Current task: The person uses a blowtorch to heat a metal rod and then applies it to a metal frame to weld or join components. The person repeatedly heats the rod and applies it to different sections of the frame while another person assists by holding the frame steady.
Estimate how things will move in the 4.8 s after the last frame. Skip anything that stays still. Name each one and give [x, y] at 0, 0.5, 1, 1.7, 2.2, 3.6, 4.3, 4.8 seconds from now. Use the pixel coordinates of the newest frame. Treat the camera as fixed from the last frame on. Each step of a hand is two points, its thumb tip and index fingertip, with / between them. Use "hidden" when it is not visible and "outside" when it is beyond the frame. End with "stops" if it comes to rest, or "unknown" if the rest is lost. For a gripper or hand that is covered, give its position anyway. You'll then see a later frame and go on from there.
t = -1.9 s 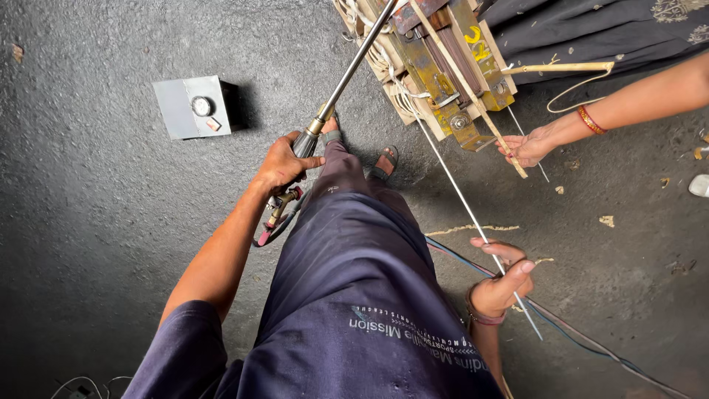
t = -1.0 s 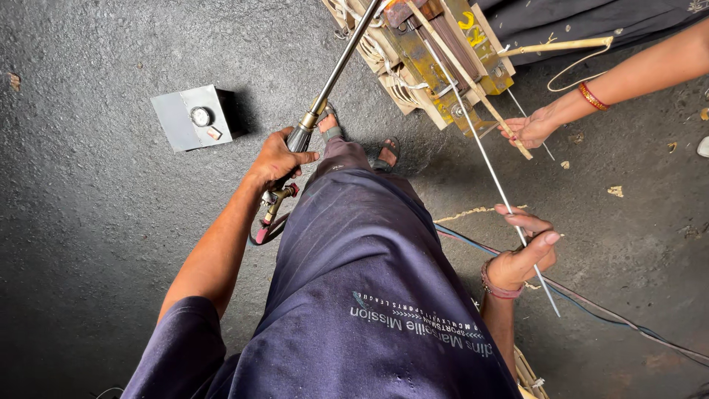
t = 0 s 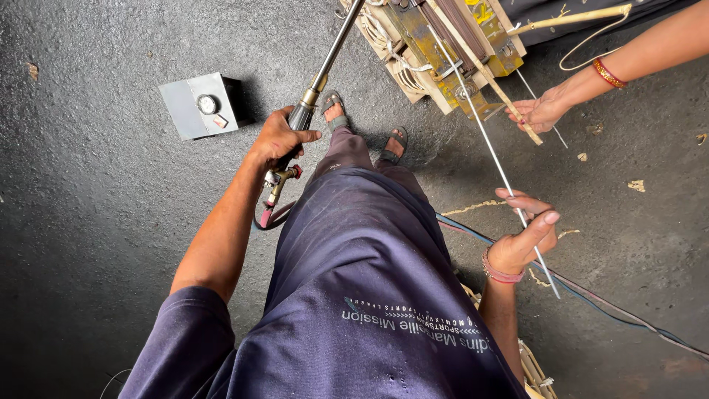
brass and steel gas blowtorch: [315, 91] [320, 97] [323, 96] [312, 99] [217, 149] [273, 216] stops
thin silver metal rod: [495, 162] [500, 162] [500, 156] [495, 158] [429, 148] [274, 18] [250, 23] [246, 26]
left hand: [322, 135]/[307, 122] [325, 140]/[310, 129] [327, 142]/[311, 132] [320, 144]/[303, 132] [256, 181]/[243, 181] [298, 229]/[290, 223] [294, 225]/[288, 221] [295, 221]/[290, 217]
right hand: [555, 216]/[515, 201] [559, 216]/[519, 201] [562, 211]/[519, 197] [558, 212]/[519, 194] [477, 169]/[444, 172] [270, 18]/[281, 3] [249, 19]/[262, 14] [240, 20]/[260, 21]

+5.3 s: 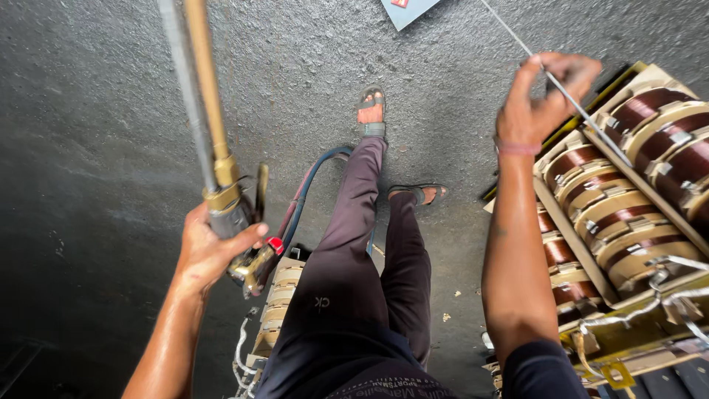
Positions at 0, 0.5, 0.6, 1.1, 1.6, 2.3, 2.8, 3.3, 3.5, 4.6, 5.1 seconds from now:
brass and steel gas blowtorch: [218, 177] [192, 193] [194, 195] [196, 188] [206, 191] [204, 193] [204, 189] [210, 189] [224, 183] [455, 253] [474, 256]
thin silver metal rod: [536, 59] [491, 3] [492, 3] [489, 3] [493, 6] [497, 11] [496, 9] [525, 32] [541, 75] [563, 373] [560, 312]
left hand: [264, 230]/[247, 212] [260, 237]/[245, 229] [260, 238]/[244, 229] [260, 235]/[242, 225] [263, 240]/[245, 226] [258, 241]/[239, 228] [258, 239]/[240, 224] [261, 236]/[240, 220] [268, 237]/[249, 208] [421, 294]/[419, 271] [438, 304]/[437, 277]
right hand: [538, 58]/[553, 67] [484, 3]/outside outside outside/[495, 2] outside/[504, 11] outside/[511, 10] [503, 3]/[510, 11] [523, 15]/[528, 23] [556, 79]/[556, 86] outside [524, 366]/[500, 348]

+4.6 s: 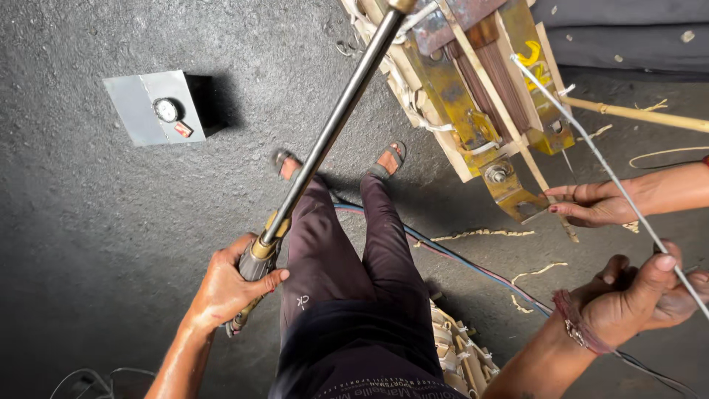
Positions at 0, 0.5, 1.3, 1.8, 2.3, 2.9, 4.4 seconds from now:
brass and steel gas blowtorch: [278, 222] [275, 211] [277, 207] [283, 202] stops
thin silver metal rod: [623, 193] [572, 135] [555, 133] [552, 143] [546, 143] stops
left hand: [285, 273]/[266, 259] [291, 268]/[274, 250] [291, 264]/[273, 249] [292, 262]/[273, 246] [291, 259]/[273, 238] stops
right hand: [664, 260]/[689, 268] [629, 235]/[584, 246] [598, 204]/[565, 217] [592, 201]/[582, 187] [584, 189]/[577, 186] [579, 185]/[575, 182] [577, 180]/[578, 176]

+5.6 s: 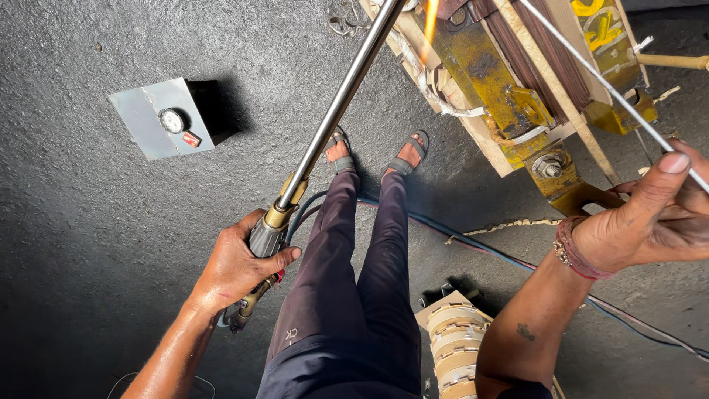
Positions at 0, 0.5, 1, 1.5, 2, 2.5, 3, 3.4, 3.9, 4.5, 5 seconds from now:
right hand: [671, 163]/[668, 152] [668, 161]/[663, 157] [651, 136]/[687, 148] [645, 120]/outside [644, 122]/outside [643, 127]/outside [643, 125]/outside [640, 125]/outside [634, 127]/outside [635, 117]/outside [634, 115]/outside

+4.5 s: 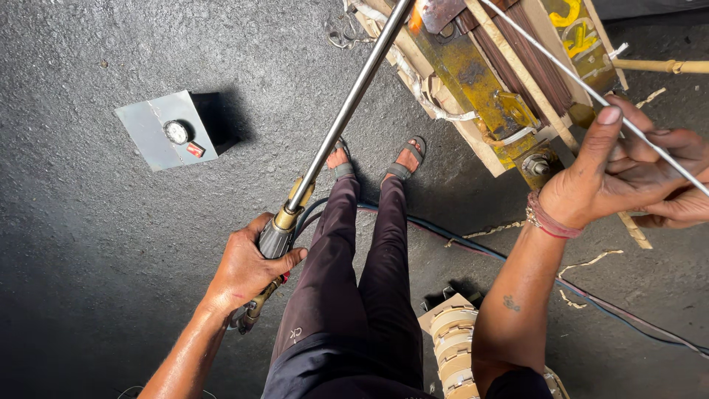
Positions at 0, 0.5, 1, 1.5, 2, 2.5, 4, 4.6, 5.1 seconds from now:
brass and steel gas blowtorch: [299, 194] [300, 197] [303, 194] [304, 190] [305, 191] [307, 191] [310, 192] [309, 194] [276, 215]
thin silver metal rod: [598, 98] [604, 96] [604, 94] [603, 91] [600, 92] [605, 93] [605, 85] [629, 93] [638, 109]
left hand: [307, 255]/[287, 239] [307, 259]/[289, 237] [309, 257]/[290, 240] [308, 251]/[291, 236] [311, 251]/[292, 235] [310, 254]/[293, 234] [310, 255]/[293, 233] [310, 254]/[292, 233] [285, 268]/[264, 250]
right hand: [615, 117]/[694, 123] [614, 115]/[694, 122] [621, 112]/outside [622, 113]/outside [619, 112]/outside [619, 112]/outside [618, 95]/[659, 113] [645, 116]/outside [663, 145]/[707, 156]

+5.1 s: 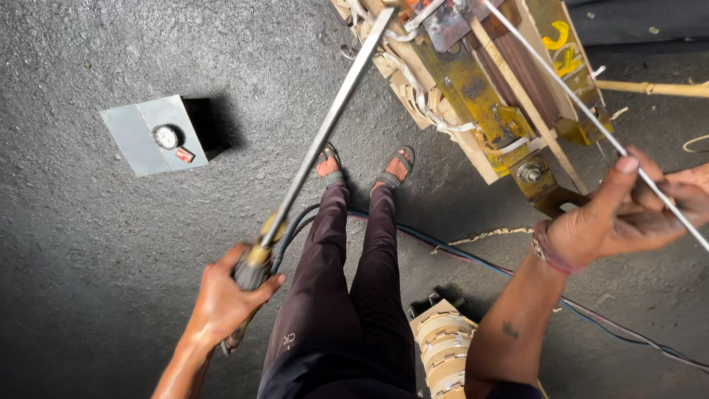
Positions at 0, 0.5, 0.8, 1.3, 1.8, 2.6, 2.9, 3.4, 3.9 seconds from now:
brass and steel gas blowtorch: [274, 228] [120, 255] [120, 265] [120, 267] [116, 275] [122, 274] [124, 276] [127, 275] [130, 275]
thin silver metal rod: [609, 137] [643, 155] [644, 163] [637, 146] [629, 151] [605, 131] [601, 133] [599, 144] [602, 148]
left hand: [282, 281]/[261, 263] [195, 281]/[178, 276] [191, 286]/[177, 280] [191, 284]/[175, 279] [190, 294]/[179, 287] [194, 290]/[180, 284] stops
right hand: [631, 170]/[667, 180] [672, 185]/[705, 204] [685, 192]/[660, 210] [674, 170]/[694, 194] [662, 169]/[679, 197] [634, 139]/[670, 156] [622, 143]/[659, 162] [617, 149]/[648, 166] [614, 157]/[648, 170]

